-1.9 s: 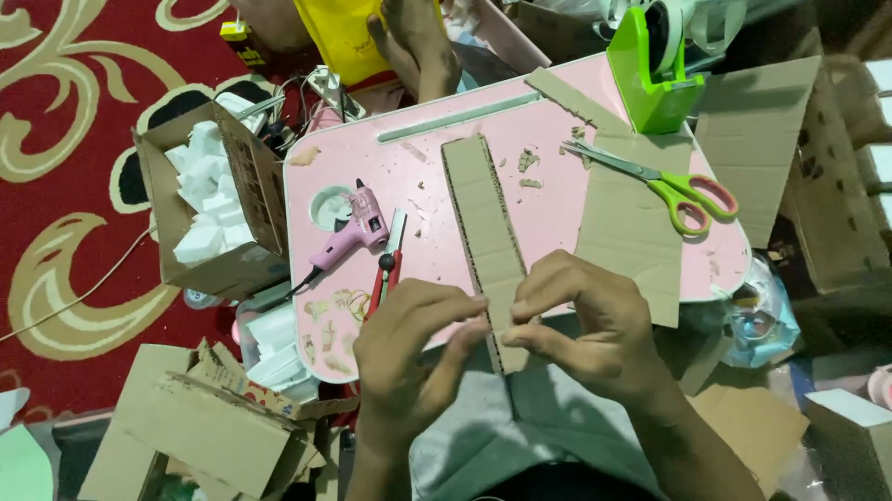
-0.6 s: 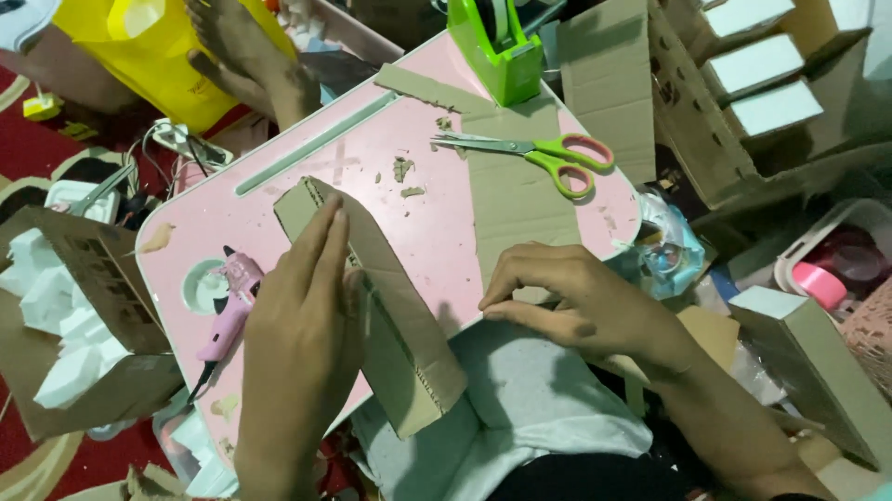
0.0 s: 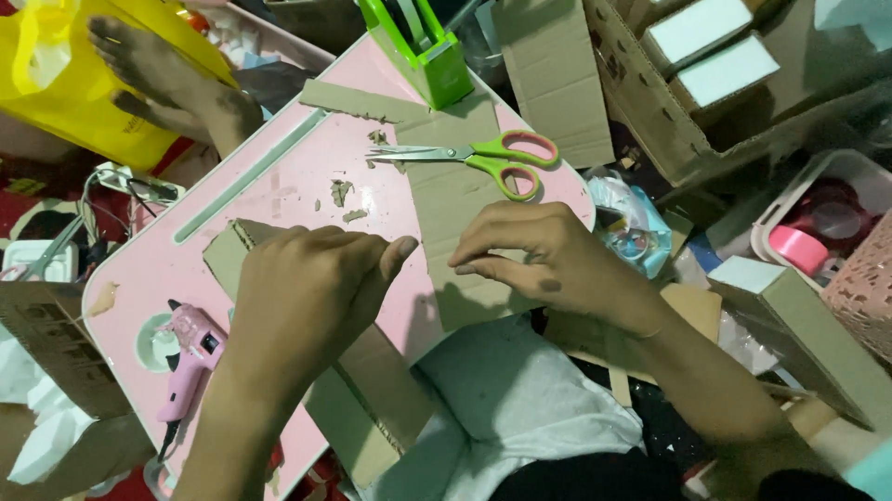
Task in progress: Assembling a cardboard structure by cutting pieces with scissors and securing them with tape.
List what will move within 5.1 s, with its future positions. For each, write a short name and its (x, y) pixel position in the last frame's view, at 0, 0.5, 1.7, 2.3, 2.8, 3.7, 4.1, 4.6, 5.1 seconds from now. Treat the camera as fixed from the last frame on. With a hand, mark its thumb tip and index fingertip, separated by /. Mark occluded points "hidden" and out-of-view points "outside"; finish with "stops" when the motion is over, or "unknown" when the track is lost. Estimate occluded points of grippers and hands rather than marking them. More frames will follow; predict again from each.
long brown cardboard box: (323, 355) (323, 355) (323, 355) (323, 355) (338, 344) (332, 231) (343, 235) (347, 207) (349, 215)
left hand: (404, 241)/(338, 300) (373, 191)/(380, 193) (412, 126)/(390, 143) (311, 152)/(313, 128) (331, 303)/(249, 269) (371, 255)/(368, 163) (382, 177)/(387, 117) (370, 134)/(402, 68) (363, 144)/(402, 77)
right hand: (465, 269)/(453, 267) (472, 204)/(491, 199) (447, 84)/(453, 79) (442, 77)/(443, 92) (414, 70)/(422, 90) (403, 96)/(413, 110) (397, 97)/(421, 84) (422, 106)/(446, 93) (433, 117)/(460, 98)

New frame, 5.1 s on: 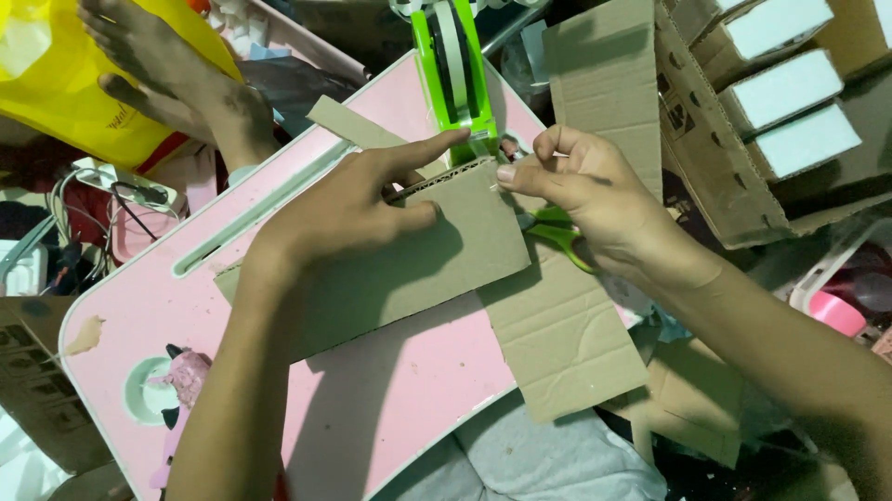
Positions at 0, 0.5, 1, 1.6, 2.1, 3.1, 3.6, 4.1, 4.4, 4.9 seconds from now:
long brown cardboard box: (383, 264) (384, 261) (379, 268) (373, 262) (370, 263) (378, 240) (416, 272) (363, 275) (360, 279) (302, 278)
left hand: (427, 208)/(472, 128) (434, 203)/(474, 121) (460, 222)/(481, 133) (458, 221)/(483, 132) (456, 221)/(480, 147) (438, 199)/(463, 110) (472, 260)/(508, 156) (467, 283)/(503, 210) (464, 312)/(511, 220) (406, 272)/(443, 183)
right hand: (503, 177)/(536, 158) (493, 189)/(535, 187) (493, 165)/(493, 172) (496, 143)/(486, 125) (498, 137)/(490, 127) (503, 148)/(492, 112) (497, 153)/(502, 110) (502, 166)/(482, 192) (499, 186)/(492, 189) (498, 206)/(486, 179)

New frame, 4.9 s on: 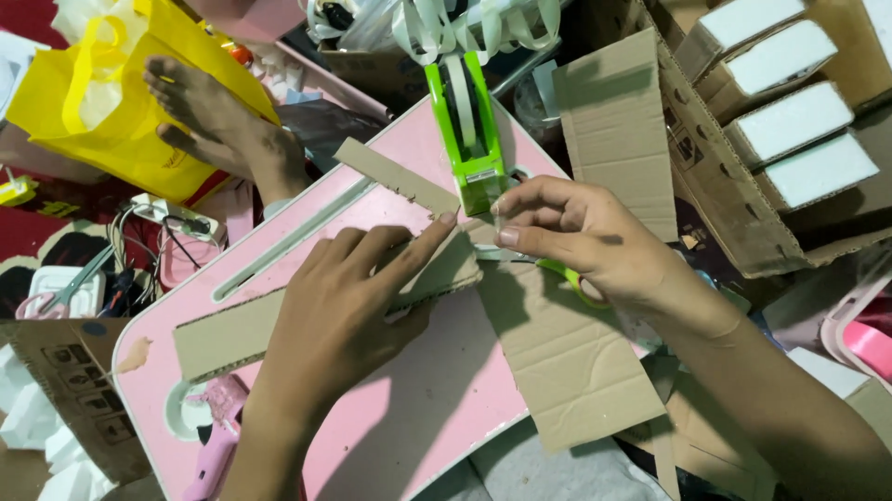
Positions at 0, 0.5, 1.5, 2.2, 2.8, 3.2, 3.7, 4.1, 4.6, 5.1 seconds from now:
long brown cardboard box: (328, 303) (375, 271) (375, 277) (370, 283) (378, 277) (377, 281) (371, 284) (376, 278) (389, 277) (391, 278)
green-handled scissors: (541, 260) (541, 260) (541, 260) (541, 260) (541, 260) (541, 260) (565, 273) (595, 262) (624, 260) (624, 260)
left hand: (420, 299)/(452, 219) (472, 282)/(495, 192) (471, 292)/(493, 199) (464, 297)/(490, 214) (466, 300)/(495, 209) (468, 300)/(495, 212) (461, 272)/(504, 255) (457, 263)/(508, 263) (475, 284)/(514, 276) (484, 289)/(518, 282)
right hand: (504, 239)/(494, 214) (524, 245)/(503, 207) (514, 268)/(542, 223) (508, 279)/(535, 237) (526, 280)/(528, 258) (515, 279)/(516, 230) (525, 227)/(509, 207) (593, 273)/(597, 255) (530, 230)/(511, 240) (531, 226)/(516, 213)

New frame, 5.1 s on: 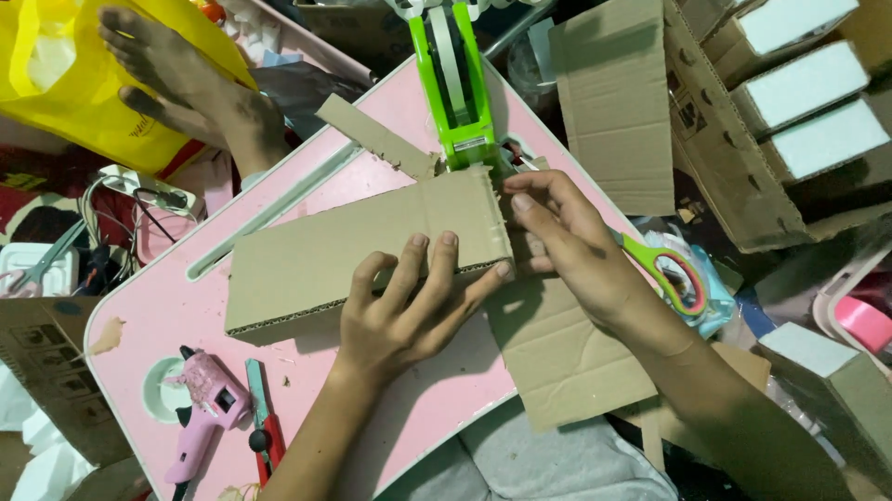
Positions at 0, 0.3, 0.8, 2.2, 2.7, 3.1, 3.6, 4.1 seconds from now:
long brown cardboard box: (369, 257) (369, 257) (363, 258) (365, 266) (359, 264) (358, 260) (360, 285) (352, 264)
left hand: (470, 270)/(506, 263) (484, 275)/(507, 264) (485, 281)/(509, 265) (485, 179)/(394, 207) (498, 224)/(405, 241) (507, 246)/(426, 218) (523, 266)/(454, 195) (505, 263)/(455, 198)
right hand: (521, 201)/(506, 187) (511, 198)/(492, 175) (504, 196)/(486, 174) (491, 215)/(514, 171) (494, 250)/(478, 178) (500, 258)/(485, 182) (500, 205)/(473, 195) (526, 181)/(514, 170)

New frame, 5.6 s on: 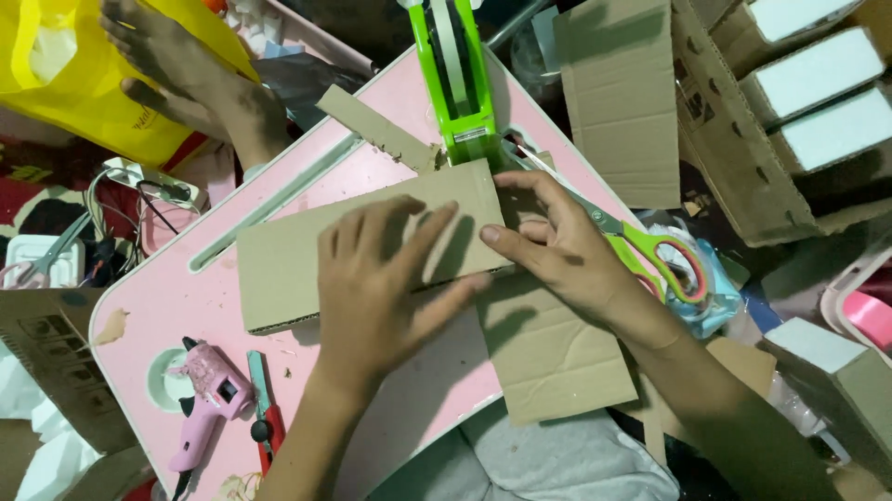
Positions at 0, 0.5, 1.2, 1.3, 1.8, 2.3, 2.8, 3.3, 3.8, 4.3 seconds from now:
long brown cardboard box: (374, 250) (369, 250) (365, 249) (366, 248) (366, 253) (362, 255) (355, 267) (354, 279) (357, 289) (344, 278)
left hand: (482, 274)/(454, 203) (434, 186)/(438, 162) (434, 187)/(439, 159) (437, 189)/(441, 161) (437, 194)/(439, 166) (438, 200)/(437, 173) (449, 236)/(441, 206) (455, 270)/(449, 238) (459, 291)/(454, 262) (502, 292)/(439, 182)
right hand: (482, 238)/(493, 179) (484, 239)/(492, 168) (484, 232)/(493, 167) (489, 202)/(490, 160) (492, 242)/(498, 165) (499, 273)/(500, 167) (493, 267)/(491, 176) (500, 275)/(492, 182) (516, 285)/(501, 201) (496, 283)/(482, 203)

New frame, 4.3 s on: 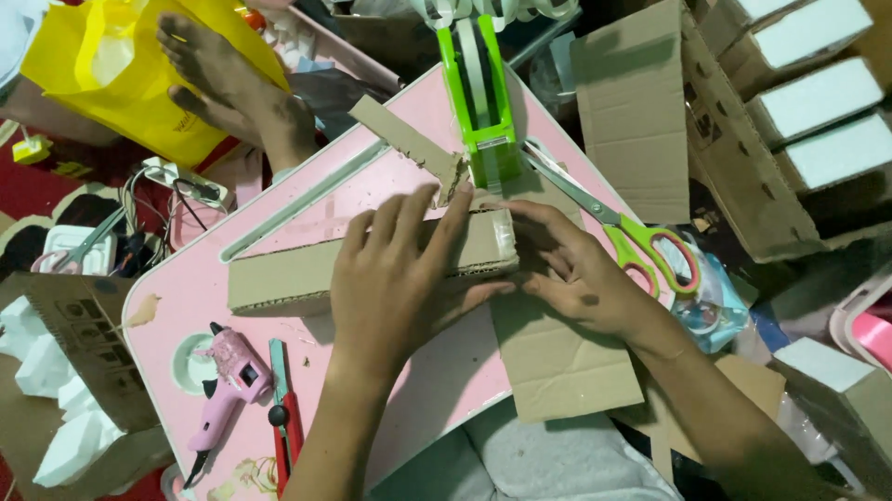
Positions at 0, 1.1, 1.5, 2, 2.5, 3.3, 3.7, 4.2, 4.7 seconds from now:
long brown cardboard box: (374, 267) (370, 275) (374, 259) (381, 268) (390, 282) stops
left hand: (517, 287)/(465, 181) (513, 291)/(467, 206) (458, 215)/(464, 199) (459, 268)/(479, 257) (481, 313)/(486, 292) (493, 325)/(493, 301) (513, 321)/(480, 272) (512, 322)/(477, 272) (510, 322)/(472, 275)
right hand: (511, 280)/(501, 206) (545, 292)/(507, 260) (509, 275)/(514, 200) (517, 320)/(517, 260) (528, 322)/(516, 282) (536, 292)/(509, 235) (553, 310)/(509, 269) (550, 293)/(505, 260) (546, 267)/(505, 243)

